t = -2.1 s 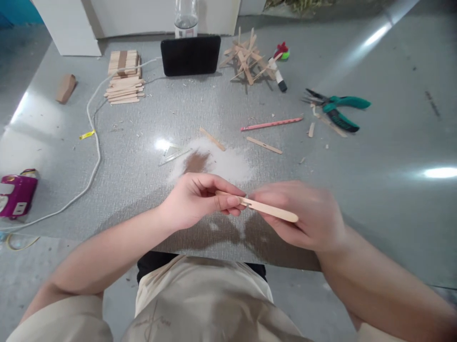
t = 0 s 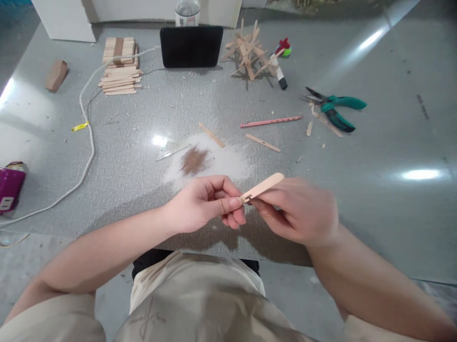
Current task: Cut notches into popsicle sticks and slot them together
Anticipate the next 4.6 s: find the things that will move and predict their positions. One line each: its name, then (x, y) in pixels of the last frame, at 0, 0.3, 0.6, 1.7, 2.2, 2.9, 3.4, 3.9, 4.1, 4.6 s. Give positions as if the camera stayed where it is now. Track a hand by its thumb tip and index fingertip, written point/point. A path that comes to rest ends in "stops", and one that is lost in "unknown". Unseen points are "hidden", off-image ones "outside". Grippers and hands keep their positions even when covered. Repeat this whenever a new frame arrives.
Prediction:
notched popsicle stick: (251, 194) (253, 193) (255, 196) (245, 186) (255, 198) (250, 201) (221, 160) (215, 168) (215, 165) (214, 163)
yellow utility knife: hidden hidden hidden hidden hidden hidden (279, 171) (312, 175) stops
left hand: (250, 201)/(236, 207) (250, 200)/(236, 204) (252, 201)/(238, 205) (250, 194)/(231, 199) (251, 195)/(239, 202) (241, 189)/(233, 196) (217, 167)/(213, 166) (211, 172)/(208, 172) (209, 167)/(207, 165) (214, 167)/(208, 167)
right hand: (256, 197)/(248, 205) (256, 196)/(247, 202) (256, 198)/(246, 206) (256, 191)/(249, 197) (258, 197)/(251, 204) (256, 206)/(251, 214) (254, 163)/(258, 159) (263, 149)/(264, 152) (262, 150)/(261, 154) (253, 158)/(248, 155)

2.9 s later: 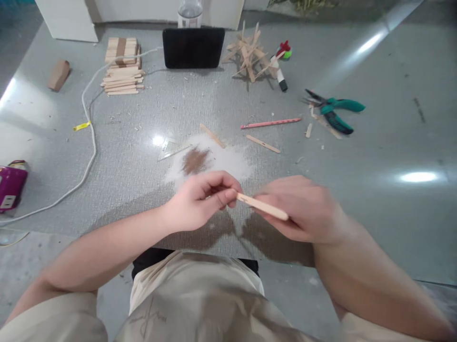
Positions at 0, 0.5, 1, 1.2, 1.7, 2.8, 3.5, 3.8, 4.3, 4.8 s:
notched popsicle stick: (250, 201) (223, 161) (218, 170) (218, 166) (218, 165) (220, 159) (221, 157) (235, 170) (234, 180) (247, 195)
notched popsicle stick: (263, 143) (263, 143) (260, 142) (256, 147) (264, 149) (237, 169) (237, 172) (241, 177) (236, 178) (238, 193)
yellow utility knife: hidden (273, 173) (292, 175) stops
left hand: (242, 189)/(233, 197) (217, 168)/(214, 168) (211, 174)/(209, 174) (209, 169)/(207, 166) (214, 169)/(208, 169) (215, 160)/(212, 168) (215, 173)/(222, 152) (219, 186)/(235, 163) (224, 179)/(230, 169) (228, 187)/(237, 173)
right hand: (256, 207)/(251, 214) (253, 164)/(258, 161) (262, 151)/(263, 154) (261, 152)/(261, 156) (252, 160)/(247, 157) (238, 175)/(229, 177) (236, 180)/(226, 180) (233, 182)/(225, 183) (233, 181)/(226, 186) (238, 186)/(232, 195)

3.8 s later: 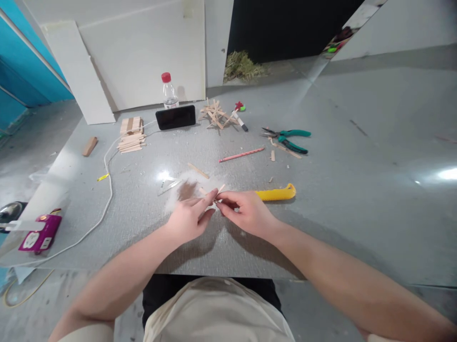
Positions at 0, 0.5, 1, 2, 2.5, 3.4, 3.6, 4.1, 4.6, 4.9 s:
notched popsicle stick: (216, 196) (213, 203) (222, 213) (227, 220) (226, 223) (217, 207) (214, 203) (179, 167) (175, 163) (175, 163)
notched popsicle stick: (218, 200) (211, 201) (214, 212) (215, 216) (216, 221) (208, 206) (205, 202) (177, 172) (177, 167) (177, 165)
marked popsicle stick: (199, 170) (199, 170) (199, 170) (199, 170) (199, 170) (199, 170) (199, 170) (199, 170) (203, 174) (207, 180)
yellow utility knife: (271, 195) (271, 195) (271, 195) (271, 195) (271, 195) (271, 195) (271, 195) (271, 195) (255, 194) (251, 173)
left hand: (209, 210)/(218, 190) (208, 203)/(211, 195) (212, 209)/(214, 198) (221, 222)/(223, 213) (220, 224)/(223, 218) (212, 210)/(214, 208) (211, 206)/(211, 204) (177, 165)/(175, 166) (195, 172)/(193, 164) (202, 183)/(200, 173)
right hand: (218, 205)/(213, 207) (216, 204)/(214, 209) (218, 208)/(218, 216) (220, 216)/(217, 222) (218, 216)/(217, 220) (216, 206)/(214, 206) (219, 205)/(213, 198) (233, 194)/(236, 190) (251, 202)/(253, 195) (245, 176)/(244, 168)

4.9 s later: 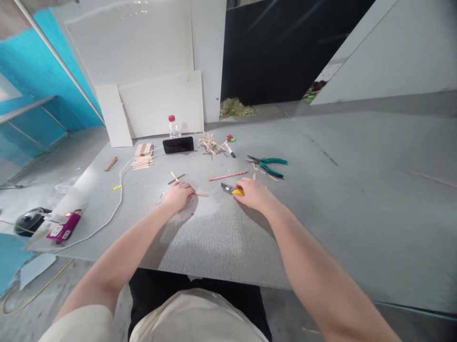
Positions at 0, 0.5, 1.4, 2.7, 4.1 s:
notched popsicle stick: (176, 178) (176, 178) (176, 178) (182, 177) (182, 190)
notched popsicle stick: (176, 179) (176, 179) (176, 179) (182, 179) (190, 193)
marked popsicle stick: (199, 195) (198, 197) (193, 198) (202, 180) (178, 203)
yellow utility knife: (239, 192) (243, 192) (252, 193) stops
pink patterned pencil: (228, 176) (221, 179) (206, 196) (212, 185) (204, 194)
small clear plastic ruler: hidden (168, 198) (166, 203) (164, 208) (164, 208)
left hand: (196, 197)/(195, 189) (167, 202)/(164, 195) (171, 205)/(170, 199) (177, 179)/(181, 180) (188, 189)/(188, 191)
right hand: (232, 194)/(233, 187) (222, 181)/(222, 173) (199, 202)/(197, 193) (205, 185)/(209, 183) (201, 194)/(197, 196)

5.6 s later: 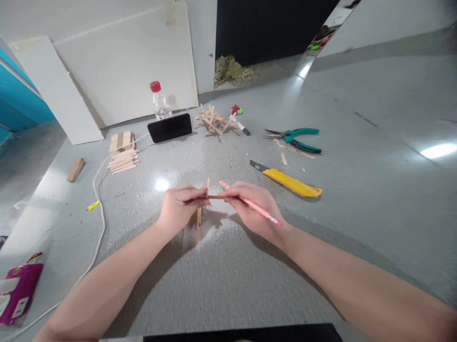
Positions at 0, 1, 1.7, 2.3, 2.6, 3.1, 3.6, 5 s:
pink patterned pencil: (251, 203) (242, 206) (242, 208) (242, 207) (242, 207) (244, 201) (241, 199) (245, 199)
left hand: (212, 201)/(211, 197) (214, 203)/(211, 186) (216, 207)/(211, 198) (216, 207)/(212, 197) (215, 206)/(211, 197) (211, 202)/(207, 190) stops
right hand: (224, 197)/(218, 202) (220, 202)/(215, 201) (220, 206)/(216, 204) (219, 207)/(216, 204) (219, 207)/(216, 204) (229, 201)/(217, 197) (226, 205)/(215, 199) (227, 197)/(216, 194)

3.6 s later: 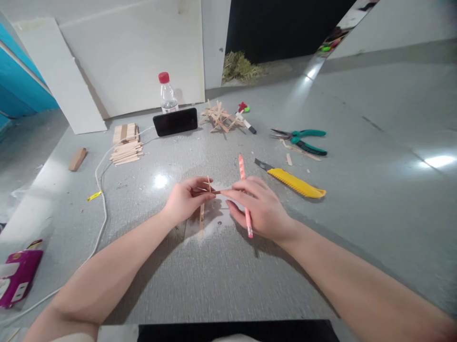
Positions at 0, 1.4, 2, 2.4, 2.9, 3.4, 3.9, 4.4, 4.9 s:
notched popsicle stick: (210, 188) (207, 188) (208, 190) (208, 191) (214, 193) (204, 182) (194, 173) (194, 178) (195, 181)
notched popsicle stick: (215, 192) (213, 190) (213, 192) (212, 193) (215, 195) (209, 185) (197, 173) (198, 178) (197, 182)
marked popsicle stick: (202, 219) (202, 219) (202, 219) (202, 219) (202, 219) (202, 219) (212, 202) (225, 201) (229, 192)
pink patterned pencil: (246, 196) (249, 196) (249, 198) (248, 199) (244, 204) (250, 188) (230, 215) (242, 201) (243, 197)
small clear plastic ruler: (181, 233) (181, 233) (181, 233) (181, 233) (181, 233) (181, 233) (181, 233) (181, 233) (189, 224)
left hand: (215, 196)/(212, 184) (212, 193)/(211, 183) (211, 195)/(211, 181) (212, 196)/(212, 185) (216, 200)/(219, 190) (207, 189)/(205, 173) (197, 179)/(194, 173) (199, 182)/(194, 168) (185, 235)/(176, 219)
right hand: (230, 201)/(219, 195) (231, 193)/(220, 190) (228, 197)/(222, 193) (228, 197)/(222, 195) (223, 201)/(214, 199) (233, 191)/(228, 180) (220, 225)/(222, 226) (237, 202)/(231, 207) (233, 194)/(230, 197)

